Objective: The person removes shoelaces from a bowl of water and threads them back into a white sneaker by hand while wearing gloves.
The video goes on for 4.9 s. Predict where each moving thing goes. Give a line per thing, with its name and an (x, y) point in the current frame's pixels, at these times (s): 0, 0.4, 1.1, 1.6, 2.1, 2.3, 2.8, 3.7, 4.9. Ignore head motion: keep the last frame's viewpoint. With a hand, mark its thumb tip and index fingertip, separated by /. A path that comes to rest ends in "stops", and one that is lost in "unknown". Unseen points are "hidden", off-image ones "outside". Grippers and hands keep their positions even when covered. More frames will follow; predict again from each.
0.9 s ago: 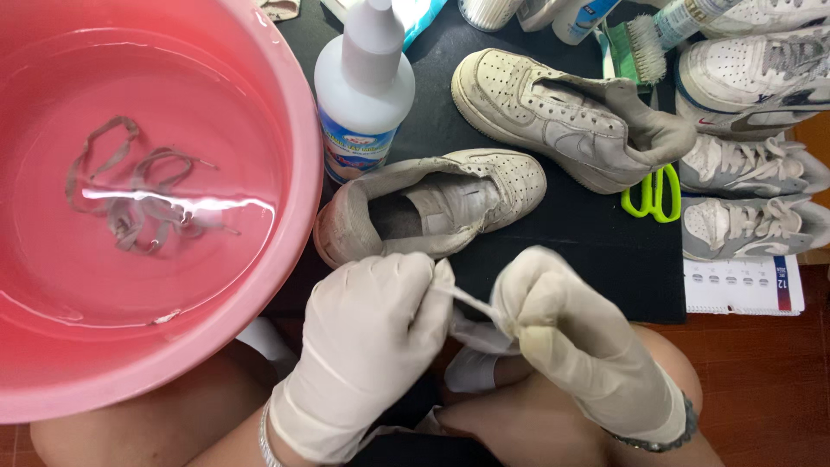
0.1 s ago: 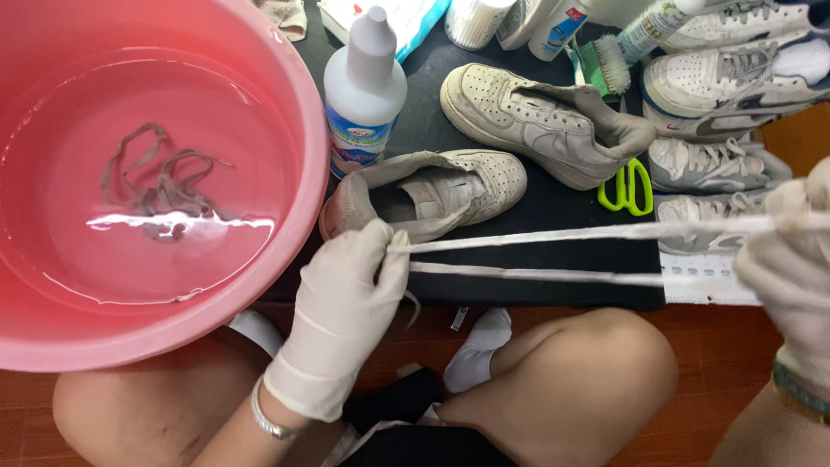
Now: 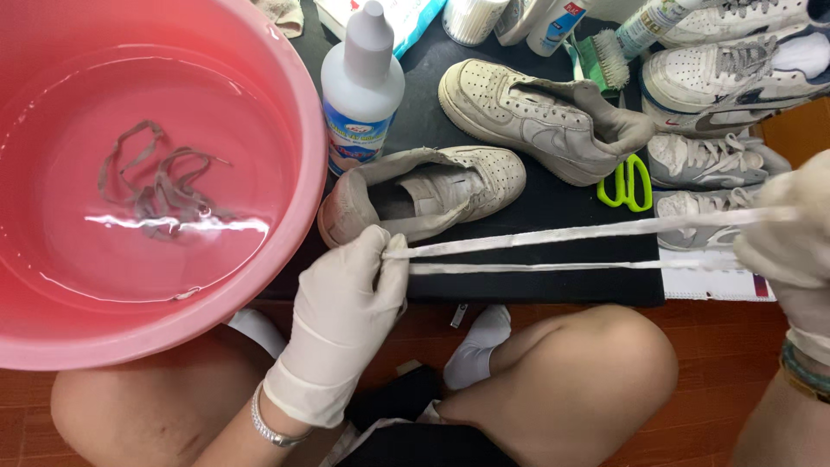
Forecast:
white shoelace: (584, 236) (464, 301) (475, 314) (446, 332) (514, 379) (593, 321) (598, 306) (552, 313) (148, 209)
left hand: (407, 245)/(390, 253) (467, 297)/(454, 304) (431, 307)/(413, 319) (432, 309)/(407, 323) (409, 289)/(382, 311) (406, 300)/(381, 317) (402, 312)/(379, 326) (244, 295)/(256, 280) outside
right hand: (785, 189)/(783, 222) (473, 357)/(484, 221) (568, 292)/(552, 292) (465, 338)/(482, 317) (576, 385)/(580, 398) (716, 311)/(671, 354) (725, 279)/(703, 320) (637, 332)/(597, 331) (106, 195)/(126, 176)

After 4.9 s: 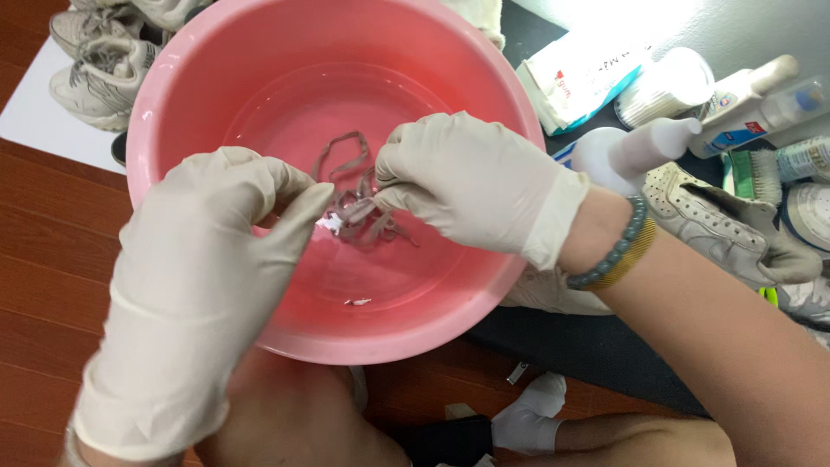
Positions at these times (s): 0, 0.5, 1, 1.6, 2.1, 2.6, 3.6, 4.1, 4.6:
dirty white unlaced sneaker: (558, 293) (558, 293) (558, 293) (558, 293) (558, 293) (600, 266) (617, 281) (641, 311) (679, 293)
left hand: (323, 195)/(294, 205) (313, 191)/(277, 218) (300, 186)/(265, 225) (284, 178)/(263, 204) (480, 318)/(517, 227) (584, 340)/(576, 252) (602, 337)/(564, 273) (634, 381)/(619, 308) (670, 403)/(673, 328)
right hand: (384, 200)/(396, 186) (370, 222)/(333, 201) (419, 187)/(443, 178) (400, 176)/(375, 119) outside/(765, 250) (644, 308)/(660, 241) (617, 354)/(676, 309) (687, 334)/(708, 291) (743, 285)/(824, 224)

